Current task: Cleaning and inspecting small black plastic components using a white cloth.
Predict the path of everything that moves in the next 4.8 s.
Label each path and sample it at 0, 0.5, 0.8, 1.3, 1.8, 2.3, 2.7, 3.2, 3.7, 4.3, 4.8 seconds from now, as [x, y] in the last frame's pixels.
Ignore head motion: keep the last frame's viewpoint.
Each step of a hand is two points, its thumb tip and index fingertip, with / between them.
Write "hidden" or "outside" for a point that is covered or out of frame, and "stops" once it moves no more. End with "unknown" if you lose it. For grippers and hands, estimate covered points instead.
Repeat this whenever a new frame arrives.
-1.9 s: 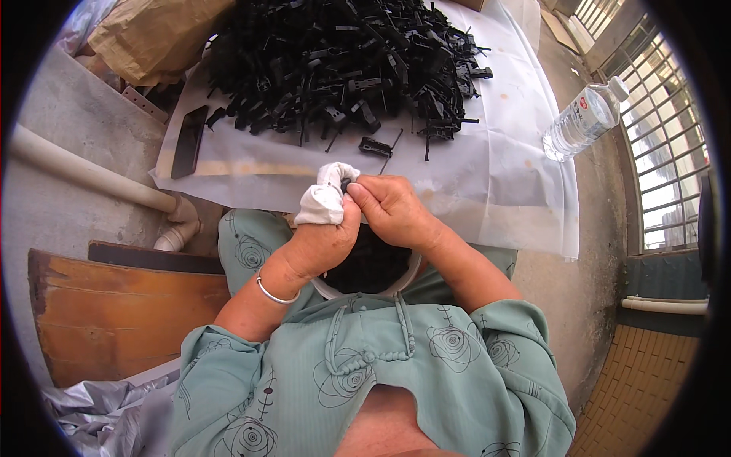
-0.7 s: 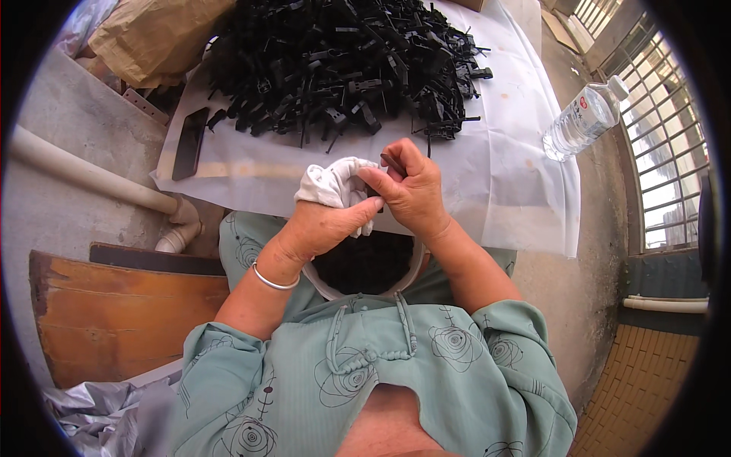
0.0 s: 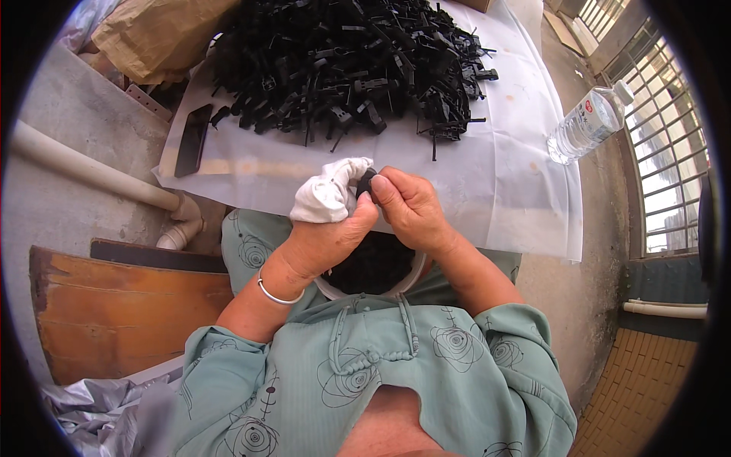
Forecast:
small black plastic part: [365, 183] [359, 185] [352, 175] [361, 182] [361, 183] hidden hidden hidden hidden hidden hidden
small black plastic part: [444, 134] [444, 134] [444, 134] [444, 134] [444, 134] [402, 143] [368, 176] [370, 176] [364, 182] [342, 165] [359, 178]
left hand: [368, 196]/[366, 167] [366, 198]/[361, 167] [363, 184]/[355, 161] [361, 196]/[373, 172] [366, 196]/[370, 178] [364, 185]/[371, 159] [365, 178]/[360, 159] [371, 191]/[375, 170] [363, 192]/[365, 168] [352, 175]/[357, 148] [363, 193]/[373, 174]
right hand: [370, 181]/[375, 197] [366, 178]/[373, 196] [373, 180]/[377, 188] [370, 187]/[376, 185] [365, 186]/[371, 197] [406, 173]/[415, 175] [380, 203]/[380, 198] [380, 175]/[388, 189] [368, 185]/[373, 199] [385, 195]/[385, 190] [376, 188]/[381, 190]

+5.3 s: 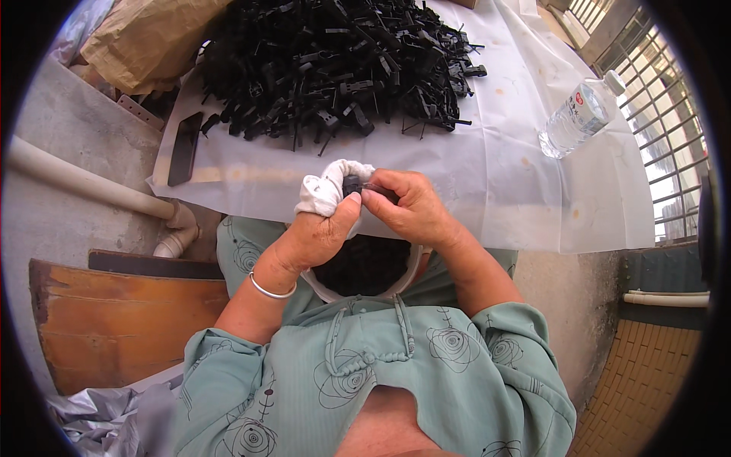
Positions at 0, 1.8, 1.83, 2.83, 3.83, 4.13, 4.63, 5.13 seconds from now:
small black plastic part: [443, 122] [361, 158] [365, 162] [361, 182] [360, 183] [357, 181] hidden hidden
left hand: [355, 194]/[366, 175] [369, 167]/[364, 151] [371, 172]/[368, 155] [364, 193]/[363, 164] [362, 197]/[373, 177] [361, 193]/[368, 172] [355, 210]/[357, 185] [376, 169]/[375, 151]
right hand: [363, 196]/[370, 199] [372, 184]/[378, 180] [373, 181]/[381, 178] [367, 180]/[361, 196] [365, 190]/[376, 194] [367, 187]/[375, 198] [449, 135]/[456, 135] [386, 182]/[392, 180]

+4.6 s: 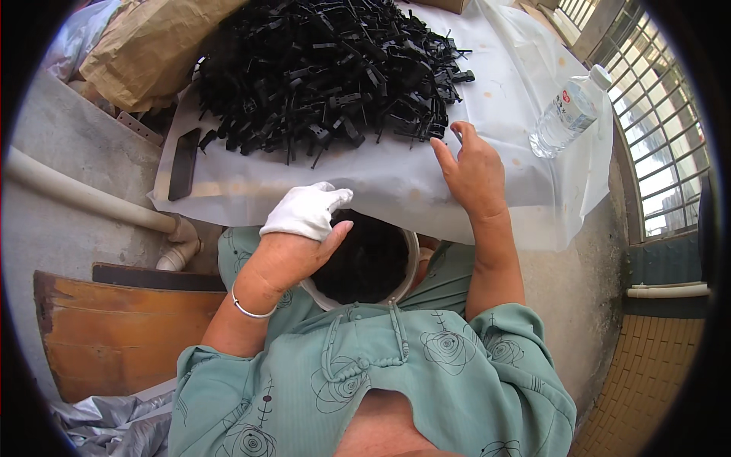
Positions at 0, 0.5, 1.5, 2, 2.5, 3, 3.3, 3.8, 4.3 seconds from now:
small black plastic part: hidden [362, 167] [332, 172] [345, 187] [341, 210] hidden hidden hidden hidden
small black plastic part: hidden [391, 137] [391, 137] [391, 137] [391, 137] [354, 198] [357, 181] [357, 188] [352, 193]
left hand: [347, 220]/[348, 196] [366, 180]/[364, 162] [338, 182]/[339, 158] [353, 200]/[360, 181] [344, 219]/[347, 192] [344, 182]/[358, 185] [355, 185]/[359, 171] [360, 201]/[361, 183] [353, 207]/[354, 181]
right hand: [437, 141]/[444, 141] [376, 191]/[381, 189] [371, 199]/[373, 195] [362, 194]/[371, 202] [392, 149]/[403, 147] [372, 201]/[360, 176] [359, 201]/[369, 181] [368, 183]/[380, 191] [360, 197]/[363, 213]

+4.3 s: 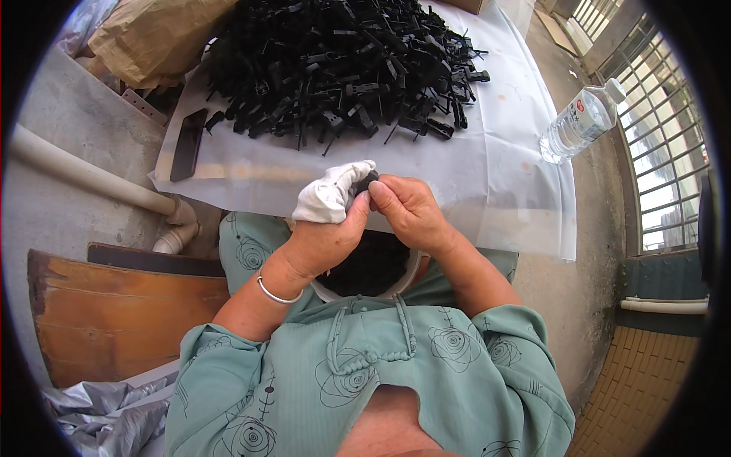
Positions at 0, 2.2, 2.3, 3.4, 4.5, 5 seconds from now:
small black plastic part: [412, 126] [373, 180] [370, 174] [355, 167] [351, 200] hidden
small black plastic part: [440, 129] [440, 129] [440, 129] [440, 129] [440, 129] [400, 167]
left hand: [364, 196]/[367, 170] [369, 189]/[377, 163] [367, 184]/[374, 159] [363, 178]/[358, 149] [358, 203]/[364, 181] [357, 166]/[375, 151]
right hand: [372, 186]/[374, 203] [385, 192]/[383, 166] [384, 194]/[383, 167] [375, 178]/[374, 185] [406, 155]/[416, 157] [409, 176]/[416, 160]

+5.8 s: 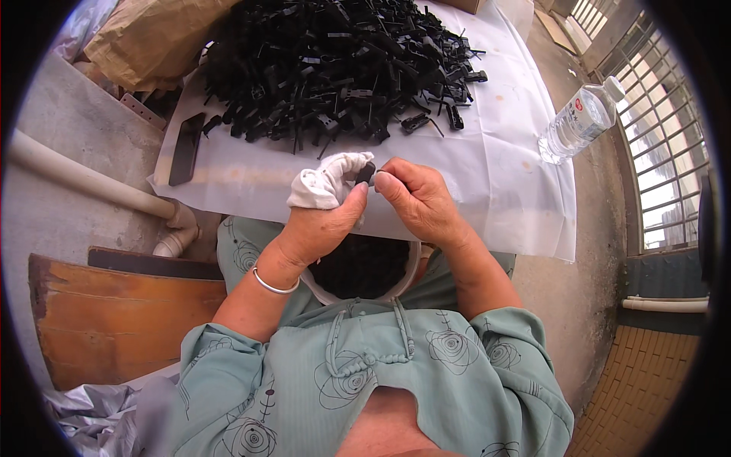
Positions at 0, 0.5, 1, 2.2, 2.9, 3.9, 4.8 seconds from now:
small black plastic part: hidden hidden hidden [370, 152] [371, 174] [344, 169] hidden
left hand: [366, 192]/[367, 170] [360, 192]/[363, 167] [351, 182]/[359, 154] [344, 182]/[363, 163] [364, 183]/[367, 162] [347, 177]/[352, 148] [355, 214]/[361, 183]
right hand: [373, 180]/[383, 190] [364, 181]/[367, 196] [375, 188]/[379, 179] [376, 168]/[382, 148] [363, 178]/[374, 179] [373, 187]/[373, 176] [436, 121]/[447, 114]

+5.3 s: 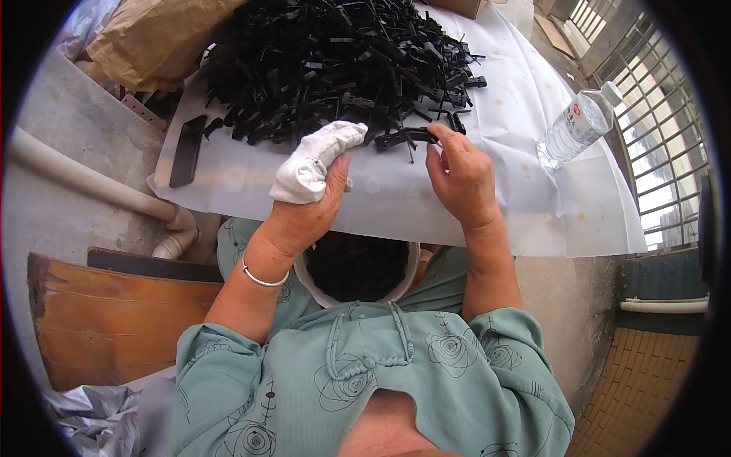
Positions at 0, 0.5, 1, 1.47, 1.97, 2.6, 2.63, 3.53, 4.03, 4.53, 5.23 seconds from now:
small black plastic part: [418, 135] [367, 173] [365, 181] [354, 188] [350, 188] [344, 179] [349, 184] [352, 185] hidden hidden hidden
small black plastic part: [389, 141] [389, 141] [389, 141] [389, 141] [389, 141] [389, 141] [389, 141] [389, 141] [389, 141] [381, 235] [372, 190]
left hand: [355, 162]/[358, 143] [364, 186]/[368, 166] [367, 195]/[366, 172] [356, 198]/[359, 174] [357, 199]/[351, 175] [347, 185]/[357, 163] [350, 193]/[361, 172] [356, 198]/[363, 175] [352, 198]/[356, 171] [362, 231]/[376, 222] [368, 194]/[371, 173]
right hand: [432, 150]/[432, 131] [378, 206]/[373, 185] [379, 178]/[387, 185] [359, 186]/[359, 201] [358, 187]/[358, 201] [370, 197]/[375, 191] [368, 198]/[373, 193] [360, 188]/[367, 208] [412, 152]/[423, 155] [395, 196]/[400, 194] [375, 176]/[388, 180]

